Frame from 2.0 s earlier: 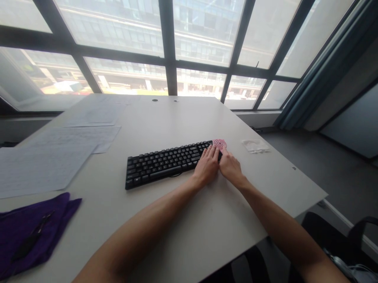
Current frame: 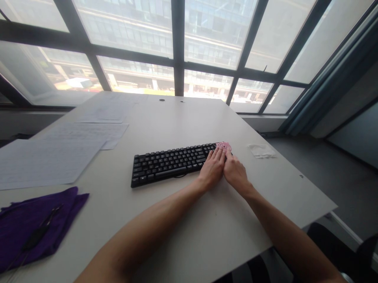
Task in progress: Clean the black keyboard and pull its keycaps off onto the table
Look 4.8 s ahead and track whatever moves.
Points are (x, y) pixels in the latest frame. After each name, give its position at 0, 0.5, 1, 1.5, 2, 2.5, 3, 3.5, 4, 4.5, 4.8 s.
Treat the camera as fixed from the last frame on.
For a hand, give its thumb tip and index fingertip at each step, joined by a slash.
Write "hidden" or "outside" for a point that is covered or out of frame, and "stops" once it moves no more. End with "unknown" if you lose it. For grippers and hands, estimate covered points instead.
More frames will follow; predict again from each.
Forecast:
pink cleaning brush: (225, 149) (225, 150) (224, 149) (217, 146) (216, 149) (224, 151) (215, 148) (211, 144) (212, 143) (192, 155) (189, 160)
left hand: (223, 163)/(227, 151) (222, 162)/(226, 151) (222, 162)/(225, 150) (221, 160)/(222, 146) (218, 159)/(219, 147) (222, 163)/(227, 152) (217, 159)/(218, 146) (215, 156)/(215, 145) (215, 156)/(215, 143) (197, 173)/(200, 157) (192, 177)/(194, 161)
right hand: (228, 159)/(228, 149) (226, 162)/(226, 151) (224, 160)/(225, 148) (221, 157)/(219, 145) (220, 159)/(219, 146) (227, 166)/(228, 153) (222, 160)/(219, 146) (219, 156)/(216, 143) (219, 154)/(217, 144) (203, 167)/(197, 156) (200, 172)/(192, 161)

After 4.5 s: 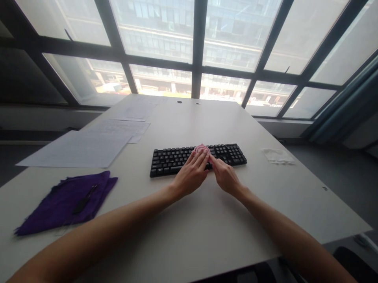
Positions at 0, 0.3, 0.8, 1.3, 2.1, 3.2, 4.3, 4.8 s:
pink cleaning brush: (204, 153) (201, 157) (201, 157) (200, 158) (201, 159) stops
left hand: (208, 170)/(211, 155) (202, 173)/(206, 158) (201, 172)/(205, 157) stops
right hand: (214, 165)/(208, 154) (210, 169)/(204, 159) (211, 173)/(204, 161) (210, 172)/(203, 161) (210, 172)/(203, 162) (208, 173)/(201, 163) stops

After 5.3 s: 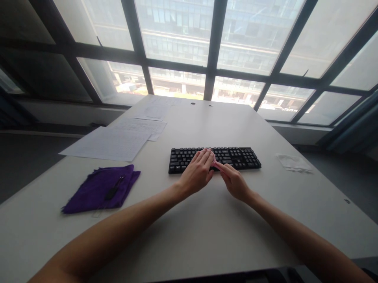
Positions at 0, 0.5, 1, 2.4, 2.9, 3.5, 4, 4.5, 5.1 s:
pink cleaning brush: (213, 160) (190, 155) (190, 155) (193, 155) (194, 156) (181, 161) (181, 157) (174, 152) (189, 157)
left hand: (213, 170)/(216, 154) (190, 168)/(192, 154) unknown
right hand: (221, 172)/(214, 162) (200, 170)/(194, 161) (199, 172)/(193, 162) (201, 170)/(197, 160) (201, 170)/(197, 160) (197, 175)/(189, 165) (194, 169)/(187, 160) (188, 165)/(182, 155) (202, 173)/(196, 161)

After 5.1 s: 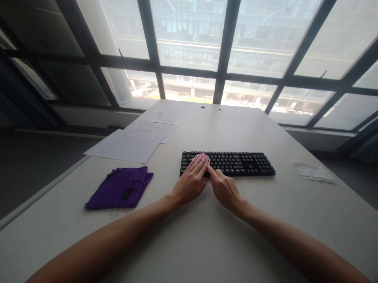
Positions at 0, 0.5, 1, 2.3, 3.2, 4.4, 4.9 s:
pink cleaning brush: (203, 161) (210, 160) (213, 161) (326, 172) (319, 167) stops
black wire keycap puller: (128, 193) (128, 193) (128, 193) (128, 193) (128, 193) hidden (165, 179)
left hand: (204, 178)/(209, 162) (206, 178)/(211, 162) (205, 177)/(210, 162) (205, 176)/(211, 167) (205, 178)/(212, 174) (135, 182)/(129, 186) (170, 171)/(167, 177)
right hand: (214, 177)/(207, 165) (215, 177)/(208, 165) (216, 177)/(210, 165) (333, 177)/(334, 179) (250, 165)/(243, 160) (213, 178)/(206, 176) (207, 183)/(200, 175)

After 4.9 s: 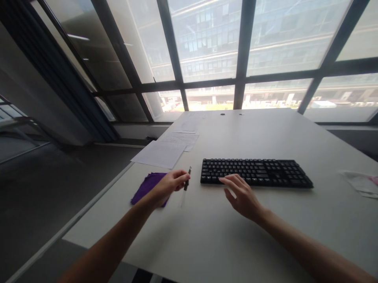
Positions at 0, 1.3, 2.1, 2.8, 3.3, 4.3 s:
black keyboard: (254, 172) (247, 171) (255, 190) stops
black wire keycap puller: (187, 182) (276, 156) (294, 163) (210, 165) (204, 163) (208, 166)
left hand: (191, 176)/(189, 181) (202, 166)/(204, 163) (201, 177)/(203, 170) (200, 170)/(204, 170) (200, 171)/(205, 172) (206, 170)/(207, 171)
right hand: (226, 189)/(218, 181) (275, 149)/(277, 155) (287, 157)/(290, 162) (207, 161)/(210, 164) (202, 165)/(203, 169) (206, 165)/(206, 171)

